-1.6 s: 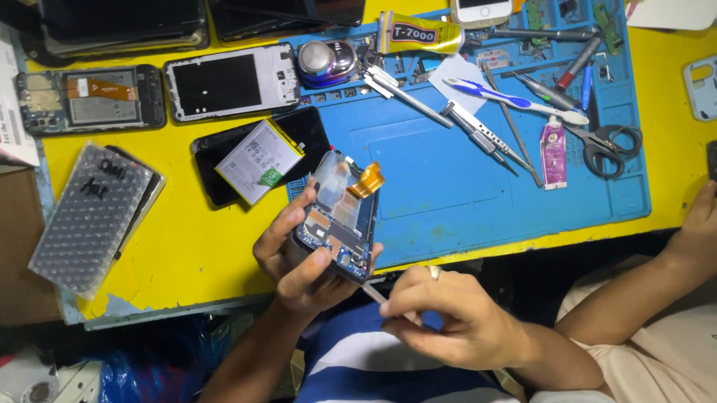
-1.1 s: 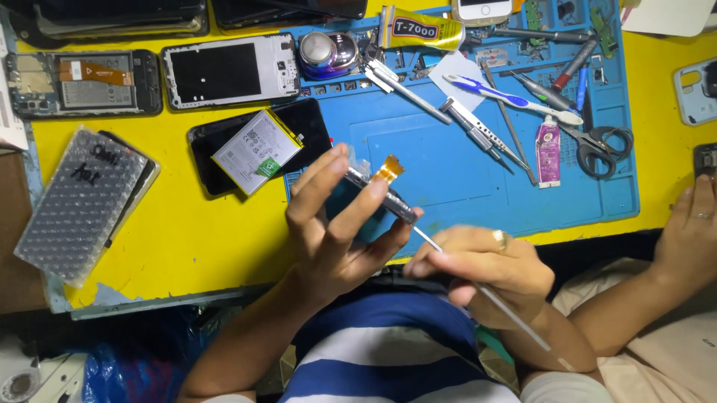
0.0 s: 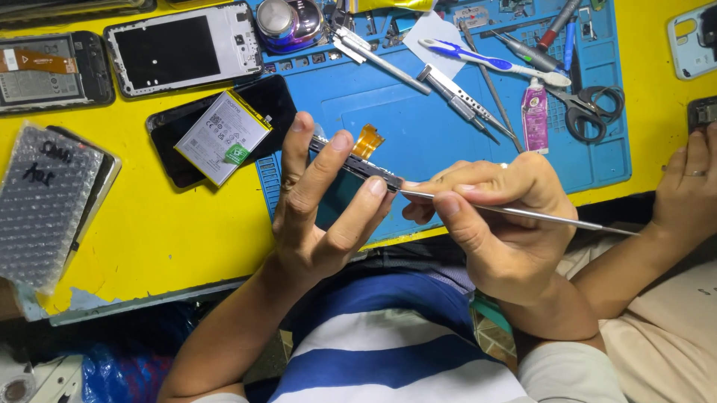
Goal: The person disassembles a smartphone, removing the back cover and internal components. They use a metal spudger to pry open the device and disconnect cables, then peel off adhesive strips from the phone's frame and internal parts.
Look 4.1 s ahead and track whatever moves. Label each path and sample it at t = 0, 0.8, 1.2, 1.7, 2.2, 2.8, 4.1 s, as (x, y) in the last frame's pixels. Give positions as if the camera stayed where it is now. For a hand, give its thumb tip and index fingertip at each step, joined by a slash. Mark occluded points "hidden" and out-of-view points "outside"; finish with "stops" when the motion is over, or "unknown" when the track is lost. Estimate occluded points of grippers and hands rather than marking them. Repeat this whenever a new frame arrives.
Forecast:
flat metal spudger: (518, 213) (521, 196) (512, 227) (497, 253) (506, 223) (491, 239) (467, 198)
left hand: (392, 187)/(375, 187) (396, 184)/(376, 186) (406, 172)/(383, 174) (406, 173)/(381, 175) (402, 184)/(378, 181) (369, 216)/(378, 185) (395, 189)/(372, 181)
right hand: (442, 204)/(468, 198) (446, 194)/(475, 192) (448, 215)/(471, 199) (446, 228)/(462, 221) (431, 212)/(454, 197) (429, 221)/(447, 210) (415, 191)/(439, 195)

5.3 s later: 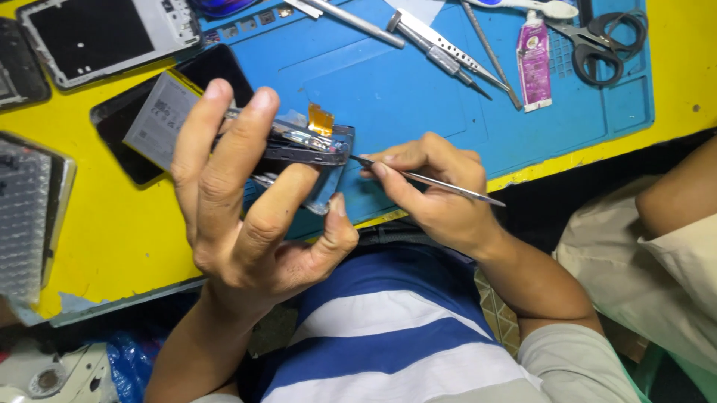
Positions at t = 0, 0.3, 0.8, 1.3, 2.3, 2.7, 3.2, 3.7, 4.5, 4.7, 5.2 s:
black smartphone frame: (297, 146) (295, 158) (288, 177) (320, 151) (375, 206) (378, 214) (343, 194) (360, 181) (349, 182) (351, 177) (330, 186)
phone display panel with orange flex cable: (311, 201) (304, 210) (293, 226) (319, 161) (396, 205) (399, 210) (363, 185) (376, 181) (365, 179) (367, 175) (343, 178)
flat metal spudger: (428, 180) (448, 204) (412, 223) (454, 217) (488, 188) (491, 171) (522, 151) (703, 336) (585, 304) (575, 235) (542, 215)
left hand: (336, 198)/(308, 174) (334, 206)/(293, 185) (338, 226)/(285, 207) (254, 207)/(333, 186) (403, 263)/(394, 199) (415, 264)/(396, 207) (388, 238)/(376, 205) (406, 214)/(380, 183) (404, 208)/(380, 189) (397, 203)/(376, 189) (379, 205)/(348, 199)
right hand: (377, 170)/(389, 169) (394, 196)/(405, 183) (354, 199)/(369, 163) (389, 161)/(400, 148) (402, 202)/(403, 128) (406, 209)/(397, 142) (486, 136)/(433, 134) (519, 254)/(538, 243) (448, 257)/(440, 235) (447, 232)/(437, 210) (413, 222)/(406, 202)

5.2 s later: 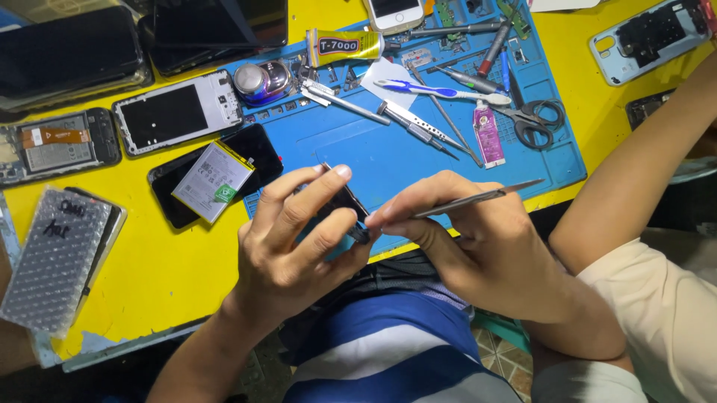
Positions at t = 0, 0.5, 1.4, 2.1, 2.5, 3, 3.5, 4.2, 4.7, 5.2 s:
black smartphone frame: (336, 207) (301, 219) (299, 231) (301, 231) (326, 225) (375, 215) (371, 185) (337, 196) (330, 180) (360, 214)
phone display panel with orange flex cable: (345, 201) (322, 196) (322, 199) (323, 196) (337, 208) (407, 224) (400, 189) (380, 195) (457, 158) (469, 170)
flat metal spudger: (462, 203) (432, 267) (400, 253) (425, 212) (435, 129) stops
left hand: (371, 222)/(349, 215) (346, 226)/(320, 212) (341, 233)/(327, 218) (339, 236)/(336, 217) (373, 268)/(369, 255) (385, 321)/(438, 307) (367, 243)/(328, 135) (346, 231)/(341, 134) (346, 218)/(325, 138) (360, 243)/(377, 177)
right hand: (392, 221)/(387, 208) (398, 270)/(403, 261) (369, 240)/(365, 231) (401, 212)/(395, 212) (425, 173)/(414, 153) (403, 218)/(364, 193) (373, 224)/(382, 145) (376, 243)/(385, 174) (492, 156)/(433, 127) (514, 164)/(434, 145)

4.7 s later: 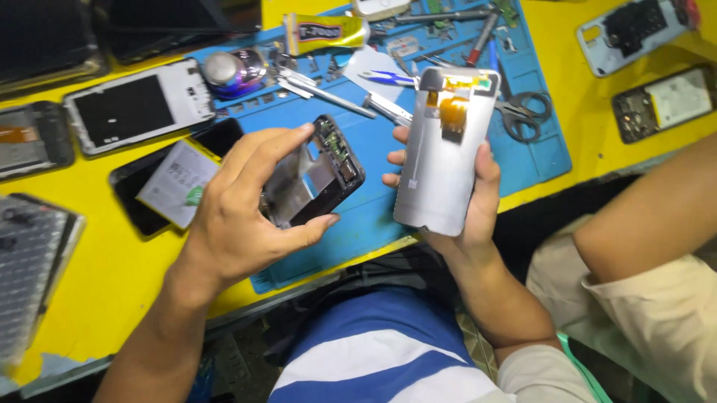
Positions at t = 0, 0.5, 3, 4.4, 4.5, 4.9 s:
black smartphone frame: (314, 177) (346, 211) (306, 230) (340, 222) stops
phone display panel with orange flex cable: (446, 151) (459, 163) hidden hidden hidden hidden
flat metal spudger: (416, 76) (416, 76) (416, 76) (421, 117) (420, 118) (380, 199)
blue phone motherboard: hidden hidden (265, 249) (307, 245) stops
left hand: (332, 218)/(307, 132) (347, 241)/(363, 173) unknown
right hand: (482, 149)/(421, 119) (505, 157)/(423, 138) (368, 204)/(370, 193) (432, 117)/(433, 113) (426, 111)/(426, 100) (389, 187)/(362, 173)

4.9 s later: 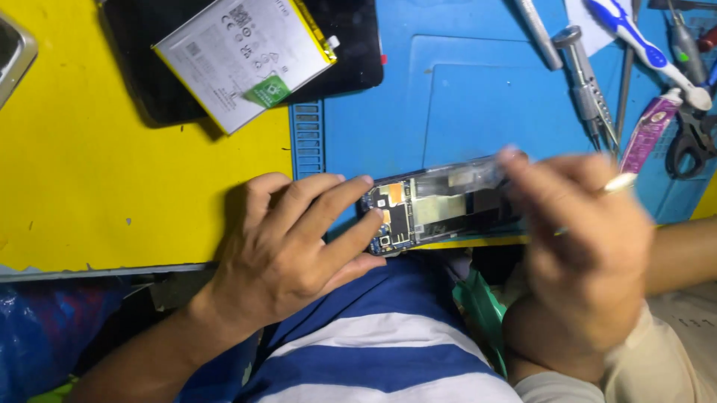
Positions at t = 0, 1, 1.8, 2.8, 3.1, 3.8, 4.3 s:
black smartphone frame: (443, 207) (437, 194) (437, 192) (451, 193) (451, 195) (450, 201) (448, 201)
flat metal spudger: (549, 213) (439, 210) (440, 208) hidden hidden (489, 238) (484, 238)
left hand: (390, 251)/(377, 212) (388, 240)/(374, 208) (394, 248)/(372, 204) (402, 163)/(393, 175) (401, 156)/(400, 167) (397, 252)/(405, 193) (391, 251)/(407, 191)
right hand: (538, 184)/(517, 151) (426, 208)/(404, 187) (437, 203)/(404, 182) (455, 211)/(410, 184) (447, 209)/(412, 187) (463, 233)/(454, 217) (459, 235)/(454, 222)

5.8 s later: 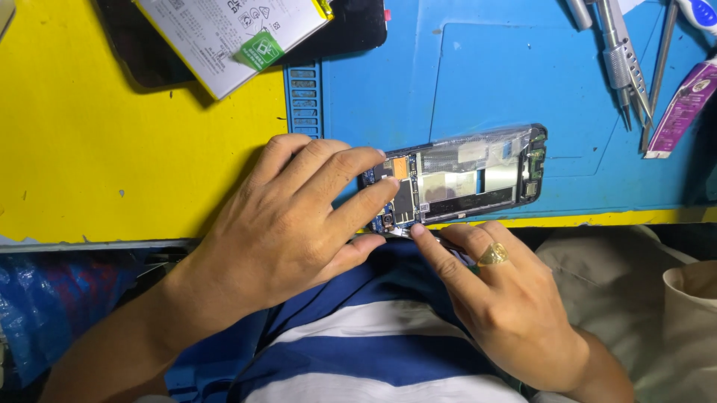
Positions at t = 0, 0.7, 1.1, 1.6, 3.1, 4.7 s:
black smartphone frame: (454, 179) (453, 176) (453, 176) (453, 176) (488, 142) (458, 139)
flat metal spudger: (454, 245) (510, 240) (621, 105) (605, 105) stops
blue phone motherboard: (394, 198) (402, 198) (276, 63) outside stops
left hand: (379, 234)/(388, 183) (403, 245)/(396, 232) (231, 43)/(229, 38) outside (436, 263)/(464, 191) (406, 226)/(454, 150)
right hand: (454, 256)/(418, 227) (515, 246)/(488, 225) (617, 98)/(606, 76) (584, 135)/(587, 124) (432, 280)/(475, 253) (615, 36)/(617, 46)

